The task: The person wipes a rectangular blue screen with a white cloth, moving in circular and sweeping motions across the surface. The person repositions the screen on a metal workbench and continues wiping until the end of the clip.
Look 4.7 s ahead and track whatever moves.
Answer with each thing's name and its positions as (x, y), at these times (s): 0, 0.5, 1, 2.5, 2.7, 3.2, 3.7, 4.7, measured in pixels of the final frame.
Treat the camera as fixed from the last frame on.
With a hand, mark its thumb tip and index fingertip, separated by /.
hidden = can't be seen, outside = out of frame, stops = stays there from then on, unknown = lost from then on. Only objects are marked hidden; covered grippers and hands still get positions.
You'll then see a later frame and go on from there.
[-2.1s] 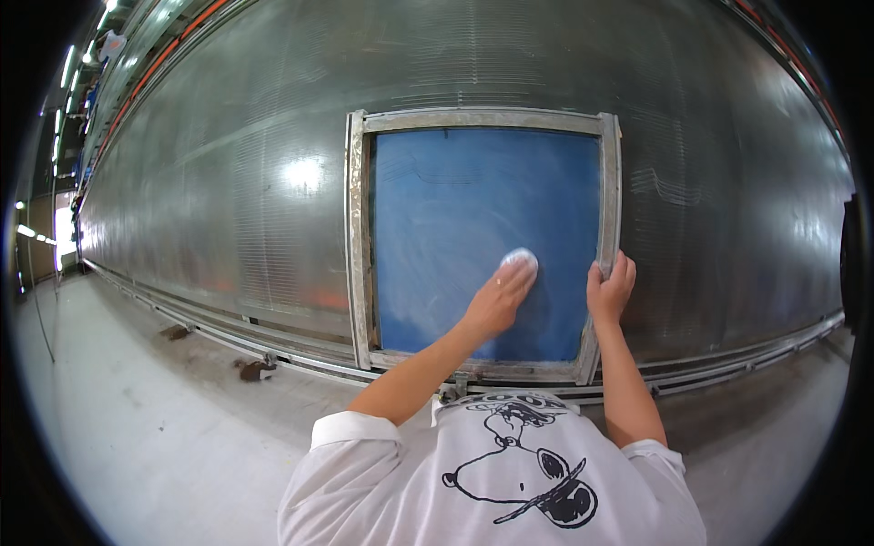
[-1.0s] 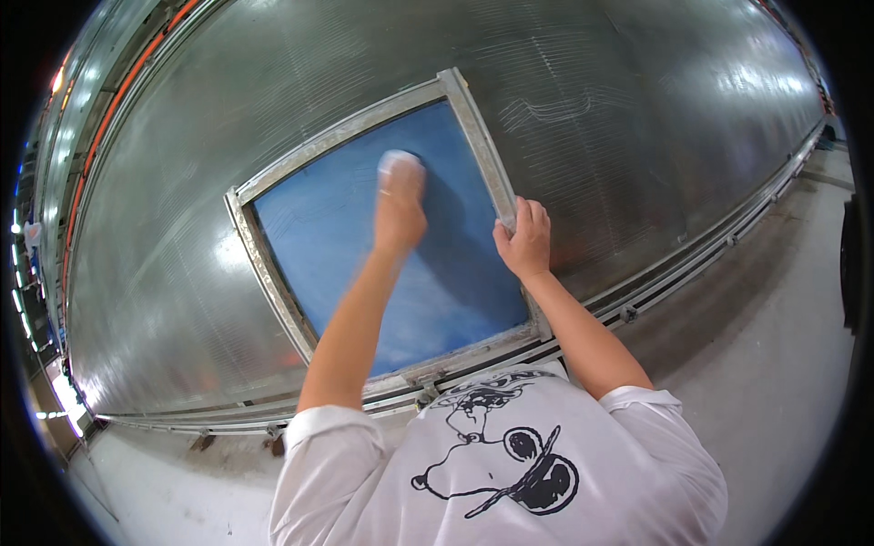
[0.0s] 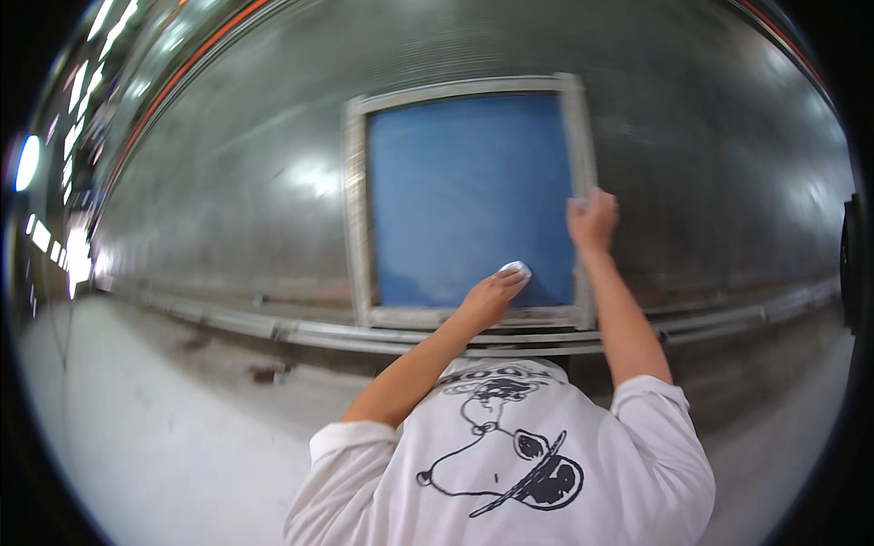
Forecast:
blue mesh screen in metal frame: (471, 198) (441, 196) (342, 202) (331, 191) (332, 187) (337, 185) (331, 195) (240, 213)
white cloth: (515, 273) (371, 298) (275, 266) (344, 118) (391, 149) (353, 152) (409, 284) (185, 281)
left hand: (505, 295)/(527, 276) (369, 310)/(365, 288) (277, 284)/(274, 263) (358, 156)/(372, 133) (372, 157)/(388, 136) (354, 182)/(365, 156) (390, 310)/(418, 296) (183, 285)/(185, 269)
right hand: (573, 200)/(591, 191) (555, 184)/(576, 165) (443, 189)/(466, 166) (438, 200)/(463, 178) (435, 202)/(459, 178) (437, 199)/(462, 179) (437, 189)/(460, 169) (287, 201)/(294, 178)

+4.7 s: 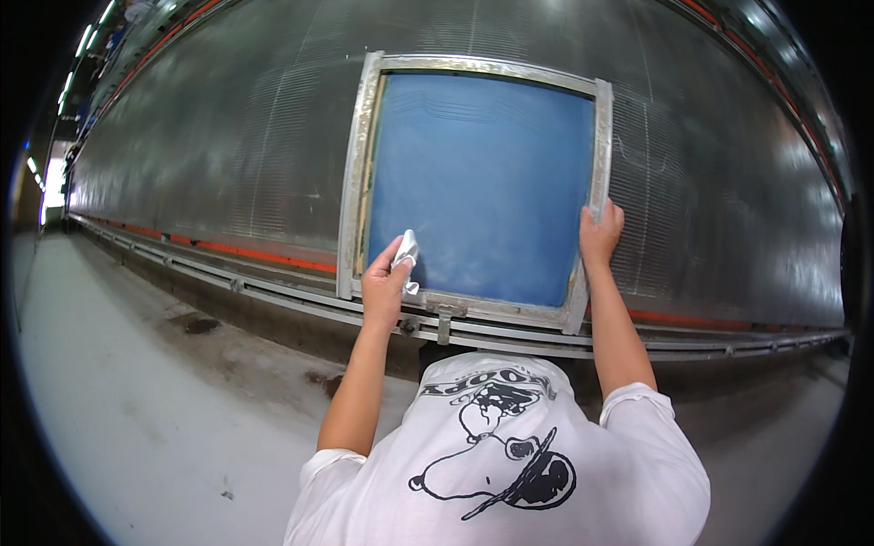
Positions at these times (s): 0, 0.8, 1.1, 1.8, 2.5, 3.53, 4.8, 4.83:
blue mesh screen in metal frame: (481, 188) (469, 186) (471, 186) (473, 185) (477, 170) (474, 176) (341, 169) (341, 169)
white cloth: (407, 254) (470, 201) (424, 173) (461, 133) (537, 141) (528, 275) (272, 220) (281, 219)
left hand: (409, 261)/(401, 237) (464, 229)/(481, 203) (427, 203)/(440, 176) (444, 139)/(455, 119) (525, 163)/(547, 152) (504, 287)/(538, 278) (267, 236)/(270, 215) (277, 236)/(282, 215)
right hand: (584, 210)/(605, 197) (576, 217)/(597, 205) (579, 216)/(600, 204) (579, 216)/(601, 205) (575, 216)/(597, 203) (570, 204)/(590, 198) (442, 177)/(470, 162) (443, 178)/(470, 163)

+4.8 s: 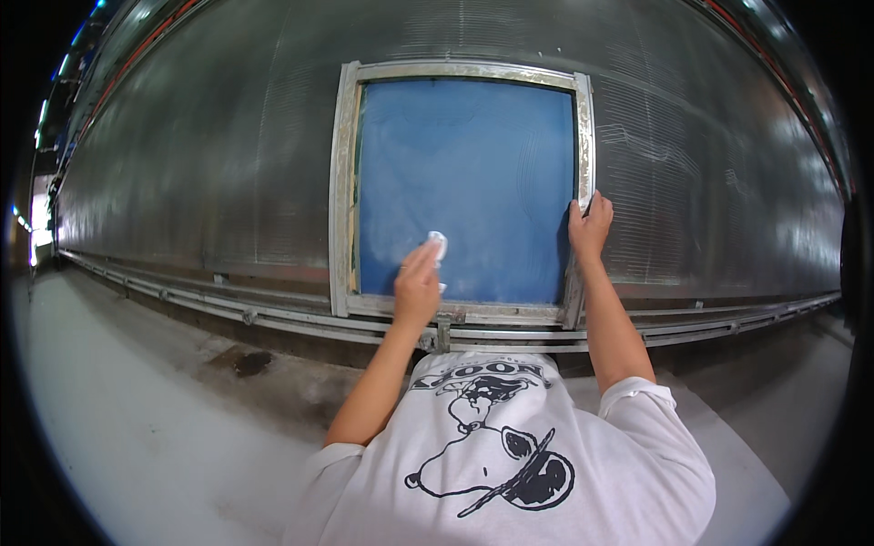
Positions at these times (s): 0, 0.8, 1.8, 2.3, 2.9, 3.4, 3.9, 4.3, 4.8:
blue mesh screen in metal frame: (466, 190) (465, 191) (470, 175) (479, 173) (472, 187) (372, 174) (324, 177) stops
white cloth: (436, 247) (379, 114) (515, 137) (517, 229) (484, 251) (309, 264) (261, 230) (290, 158) (283, 187)
left hand: (431, 266)/(438, 244) (396, 133)/(394, 115) (505, 146)/(521, 131) (505, 229)/(527, 221) (476, 266)/(488, 249) (306, 273)/(308, 252) (261, 250)/(263, 226) (295, 185)/(305, 160) (291, 217)/(300, 194)
right hand: (574, 202)/(595, 190) (576, 210)/(596, 198) (571, 209)/(591, 196) (572, 208)/(593, 195) (579, 198)/(594, 190) (489, 174)/(510, 158) (433, 180)/(456, 163) stops

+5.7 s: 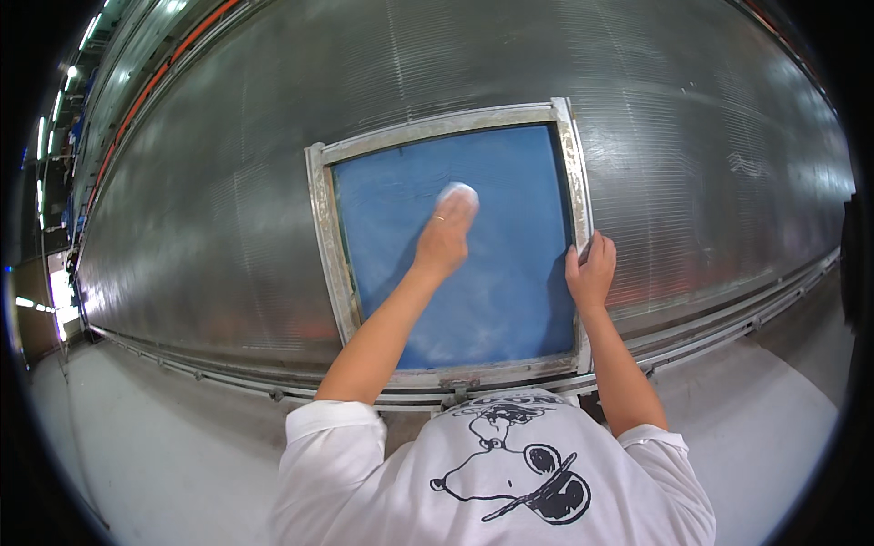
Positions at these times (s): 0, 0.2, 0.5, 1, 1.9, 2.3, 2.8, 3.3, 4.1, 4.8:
blue mesh screen in metal frame: (456, 246) (457, 240) (466, 238) (471, 239) (457, 253) (464, 234) (462, 236) (457, 243) (454, 232) (465, 228)
white cloth: (459, 198) (454, 170) (529, 202) (485, 201) (386, 367) (393, 354) (463, 288) (345, 186) (428, 142) (536, 280)
left hand: (431, 203)/(433, 179) (456, 190)/(464, 166) (505, 201)/(524, 182) (501, 256)/(514, 239) (381, 373)/(377, 353) (392, 362)/(386, 340) (458, 303)/(462, 279) (370, 206)/(359, 180) (461, 168)/(466, 142) (520, 280)/(542, 263)
right hand: (575, 248)/(596, 230) (573, 248)/(594, 229) (571, 248)/(591, 230) (569, 246)/(589, 229) (587, 247)/(608, 231) (592, 225)/(613, 205) (592, 231)/(613, 212) (593, 244)/(617, 224) (588, 242)/(611, 220) (586, 241)/(610, 221)

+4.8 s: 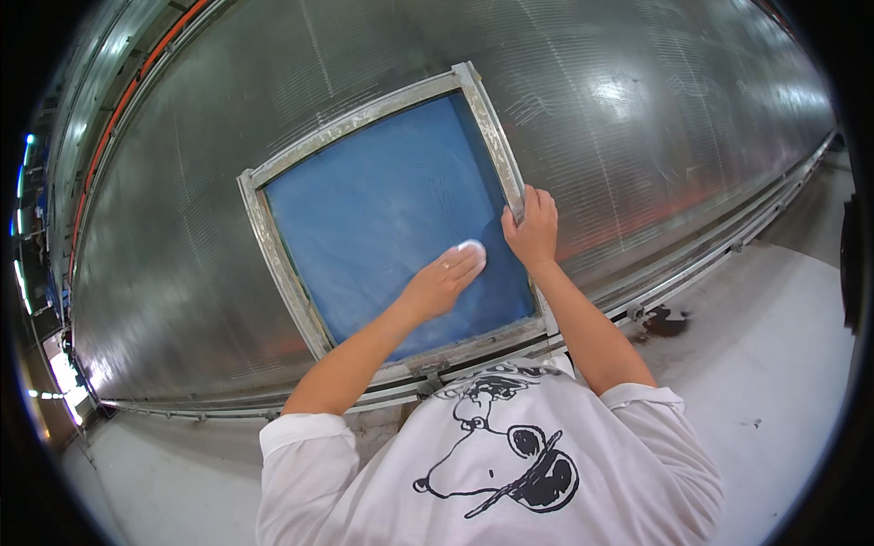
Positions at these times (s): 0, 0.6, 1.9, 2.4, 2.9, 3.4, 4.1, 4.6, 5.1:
blue mesh screen in metal frame: (399, 225) (392, 240) (424, 233) (420, 235) (426, 233) (420, 231) (420, 222) (426, 225) (415, 232)
white cloth: (470, 254) (456, 258) (436, 277) (440, 259) (447, 246) (313, 199) (441, 152) (494, 275) (471, 260)
left hand: (456, 257)/(472, 238) (463, 279)/(474, 256) (438, 296)/(438, 275) (448, 282)/(451, 255) (432, 248)/(426, 226) (348, 206)/(340, 184) (441, 177)/(459, 153) (480, 267)/(497, 249) (478, 282)/(491, 266)
right hand: (509, 209)/(526, 186) (497, 200)/(514, 183) (532, 202)/(547, 178) (533, 207)/(549, 184) (536, 207)/(552, 184) (535, 209)/(552, 185) (529, 213)/(544, 187) (530, 209)/(545, 186) (520, 198)/(535, 184)

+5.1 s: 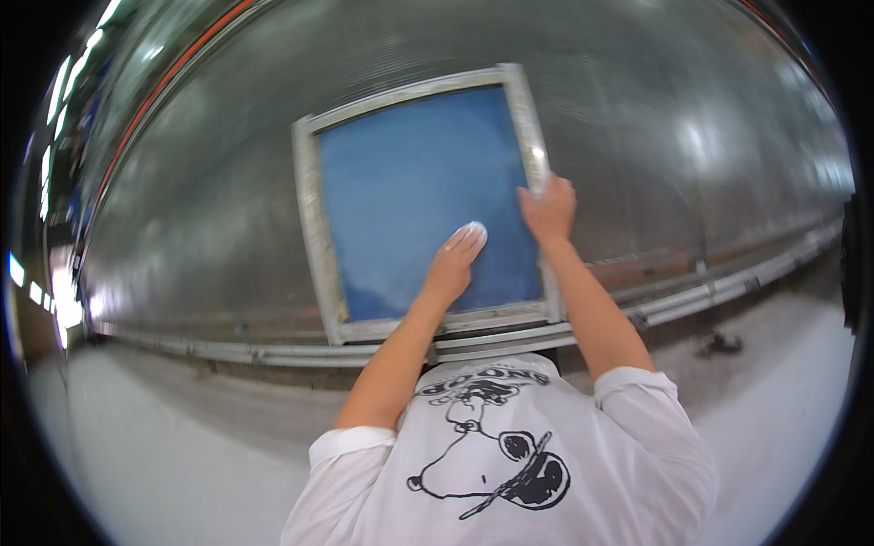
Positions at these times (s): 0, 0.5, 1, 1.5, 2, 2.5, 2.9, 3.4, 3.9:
blue mesh screen in metal frame: (429, 199) (460, 198) (459, 204) (457, 204) (460, 208) (457, 206) (455, 197) (461, 190) (468, 191)
white cloth: (472, 235) (437, 297) (399, 274) (427, 185) (402, 168) (437, 164) (434, 129) (475, 115) (504, 177)
left hand: (475, 258)/(491, 246) (434, 303)/(432, 282) (399, 287)/(396, 263) (440, 212)/(446, 185) (412, 187)/(407, 169) (422, 170)/(425, 150) (454, 145)/(455, 128) (486, 141)/(496, 122) (508, 205)/(519, 190)
right hand: (531, 189)/(548, 180) (566, 184)/(582, 164) (561, 196)/(580, 176) (563, 198)/(582, 181) (567, 202)/(586, 184) (565, 204)/(583, 185) (562, 202)/(580, 184) (558, 202)/(576, 183) (560, 194)/(577, 183)

